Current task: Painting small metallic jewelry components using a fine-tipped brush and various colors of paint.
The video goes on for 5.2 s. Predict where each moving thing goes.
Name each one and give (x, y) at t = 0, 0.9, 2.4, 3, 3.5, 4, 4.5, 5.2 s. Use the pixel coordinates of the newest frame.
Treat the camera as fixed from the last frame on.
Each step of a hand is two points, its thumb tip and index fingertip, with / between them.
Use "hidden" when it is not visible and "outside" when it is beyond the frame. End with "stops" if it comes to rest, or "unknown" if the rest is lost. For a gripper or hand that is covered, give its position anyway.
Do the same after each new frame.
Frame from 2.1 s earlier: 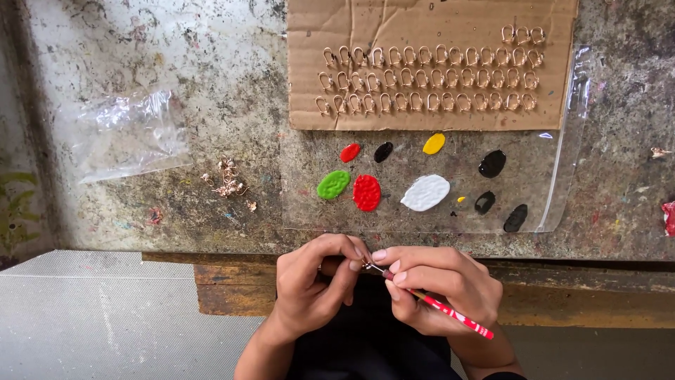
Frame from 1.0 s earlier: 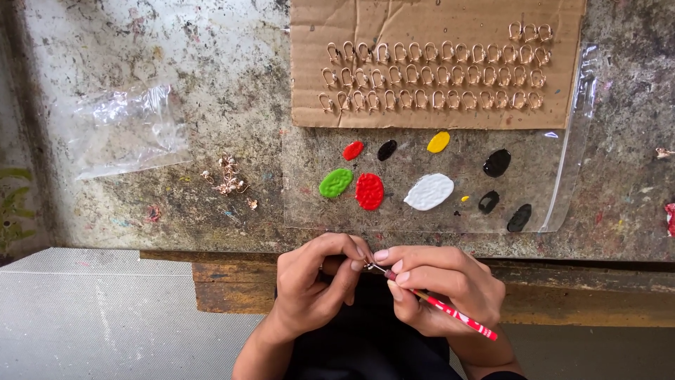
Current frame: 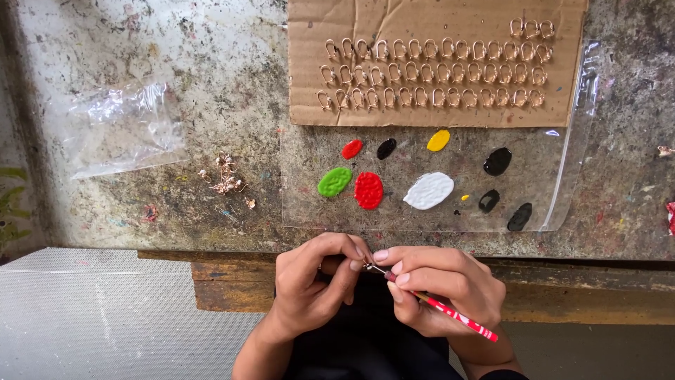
red fine-tipped paintbrush: (437, 304) (466, 326) (462, 320) (431, 300) stops
right hand: (393, 277)/(400, 283) (427, 297)/(432, 297) (416, 293)/(423, 304) (388, 275)/(396, 277) stops

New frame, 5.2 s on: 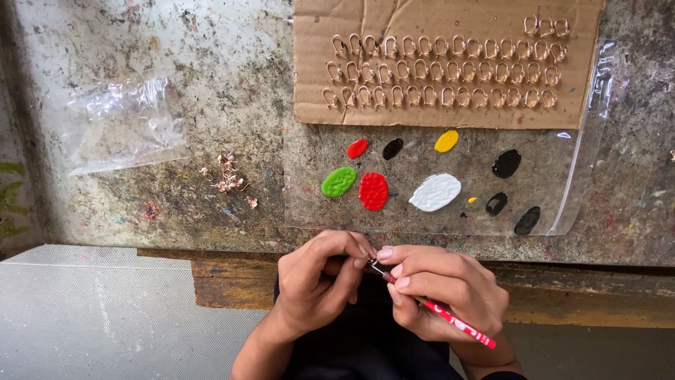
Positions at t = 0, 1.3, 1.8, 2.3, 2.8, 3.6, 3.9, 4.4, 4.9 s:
red fine-tipped paintbrush: (435, 307) (506, 324) outside outside (448, 306) (440, 299) stops
right hand: (391, 281)/(402, 283) (474, 296)/(479, 301) outside outside (407, 276)/(414, 282) (399, 275)/(407, 280) stops

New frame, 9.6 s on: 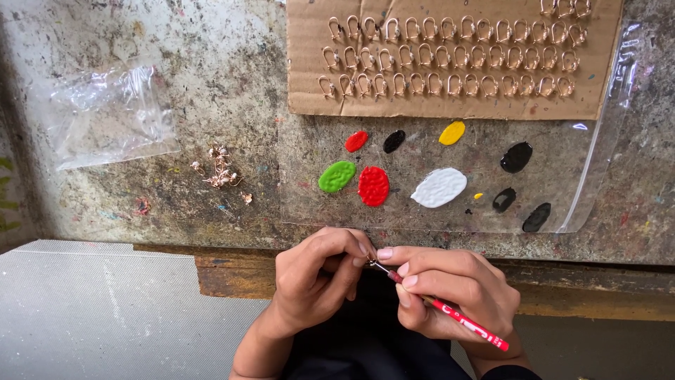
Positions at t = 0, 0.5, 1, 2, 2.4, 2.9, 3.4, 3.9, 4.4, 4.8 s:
red fine-tipped paintbrush: (443, 306) (443, 307) (442, 307) (442, 320) (441, 315) (442, 313) (441, 312) (440, 312) (447, 320) (528, 354)
small rose-gold ring: (370, 261) (370, 260) (369, 261) (363, 264) (364, 262) (365, 262) (365, 263) (365, 263) (367, 265) (369, 288)
left hand: (357, 253)/(359, 254) (358, 252)/(361, 254) (357, 251)/(359, 255) (356, 267)/(354, 267) (357, 264)/(353, 266) (356, 263)/(354, 265) (356, 264)/(354, 267) (355, 264)/(355, 266) (358, 265)/(355, 267) (353, 281)/(355, 288)
right hand: (402, 281)/(410, 285) (401, 281)/(409, 285) (400, 283)/(408, 286) (402, 296)/(409, 294) (398, 290)/(407, 292) (397, 287)/(410, 288) (396, 290)/(408, 289) (398, 288)/(408, 289) (406, 301)/(420, 295) (490, 334)/(512, 333)

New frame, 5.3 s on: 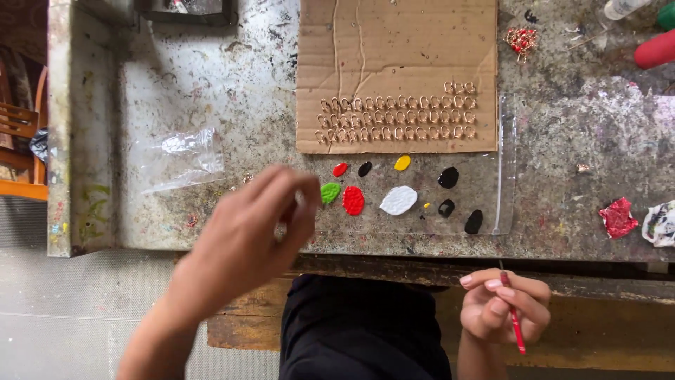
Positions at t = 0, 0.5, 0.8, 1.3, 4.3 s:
red fine-tipped paintbrush: (512, 308) (500, 312) (498, 315) (500, 316) outside
small rose-gold ring: (393, 174) (432, 81) (428, 85) (430, 86) (440, 91)
left hand: (309, 205)/(317, 201) (410, 59)/(424, 78) (425, 58)/(424, 79) (420, 62)/(429, 78) unknown

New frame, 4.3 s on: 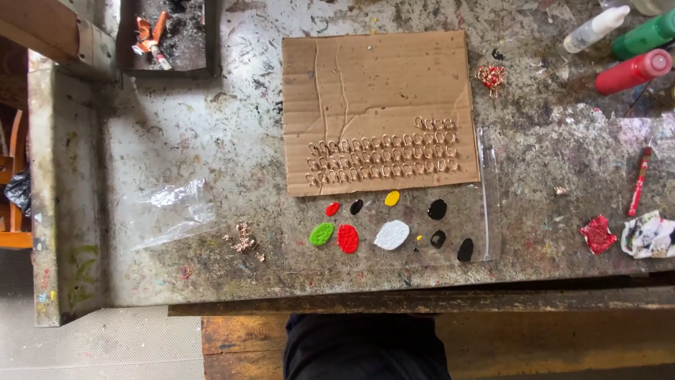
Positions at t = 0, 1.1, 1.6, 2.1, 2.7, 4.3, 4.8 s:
red fine-tipped paintbrush: (640, 179) (640, 179) (640, 179) (640, 179) outside hidden (541, 333)

